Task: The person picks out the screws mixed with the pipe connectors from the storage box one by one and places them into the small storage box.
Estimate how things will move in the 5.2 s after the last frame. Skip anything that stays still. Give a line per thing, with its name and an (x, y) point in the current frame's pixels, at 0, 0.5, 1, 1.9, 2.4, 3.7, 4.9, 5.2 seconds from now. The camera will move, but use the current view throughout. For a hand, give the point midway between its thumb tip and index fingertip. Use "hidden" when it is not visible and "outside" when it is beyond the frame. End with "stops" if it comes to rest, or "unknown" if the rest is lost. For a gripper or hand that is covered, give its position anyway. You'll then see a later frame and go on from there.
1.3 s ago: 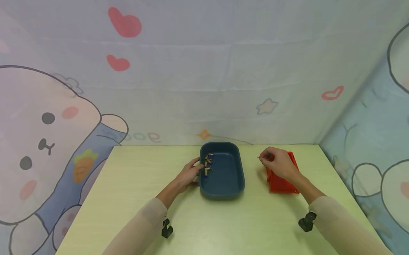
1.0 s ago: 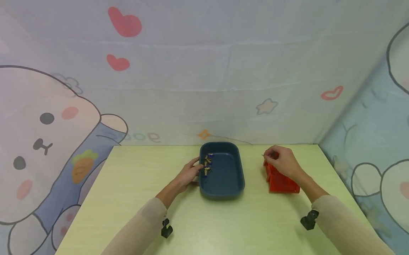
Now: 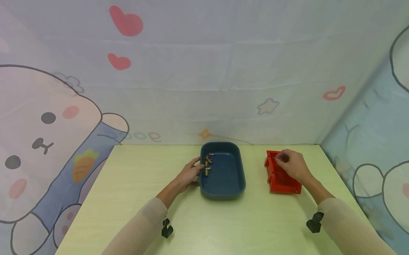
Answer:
right hand: (271, 157) (271, 160) (271, 160) (271, 160) (271, 160) (265, 157) (230, 157) (228, 157)

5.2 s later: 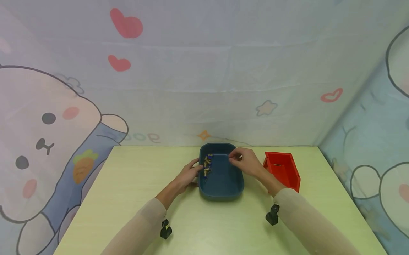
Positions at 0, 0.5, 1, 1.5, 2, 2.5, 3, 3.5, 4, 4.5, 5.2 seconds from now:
right hand: (227, 157) (222, 158) (214, 160) (209, 162) (207, 166) (206, 170) (207, 174) (206, 176) stops

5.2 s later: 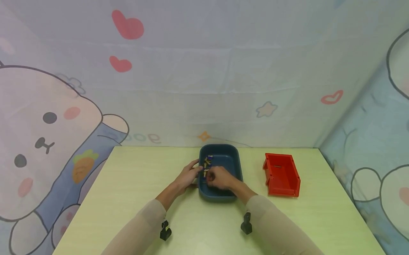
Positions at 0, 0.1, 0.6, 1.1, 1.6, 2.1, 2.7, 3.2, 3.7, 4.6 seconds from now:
small dark screw: (206, 181) (206, 181) (206, 179) (209, 176) (216, 173) (220, 170) (229, 164) (235, 161) (242, 157) (252, 155)
right hand: (207, 179) (207, 179) (206, 177) (211, 174) (217, 171) (220, 169) (229, 162) (233, 161) (241, 157) (250, 156)

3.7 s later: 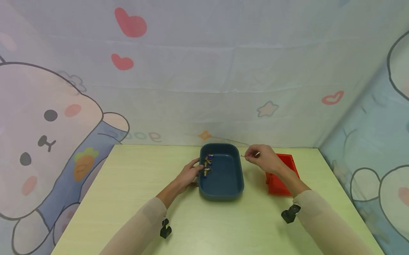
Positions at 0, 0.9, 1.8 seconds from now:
small dark screw: (243, 157) (253, 155) (263, 154)
right hand: (242, 156) (251, 155) (261, 155)

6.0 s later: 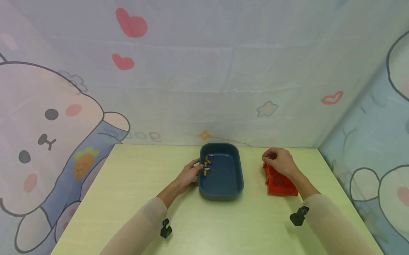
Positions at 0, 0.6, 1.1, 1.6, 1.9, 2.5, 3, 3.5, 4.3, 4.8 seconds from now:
right hand: (258, 156) (245, 156) (239, 156) (233, 157) (230, 158) (224, 159) (218, 159) (213, 159) (209, 159) (209, 159)

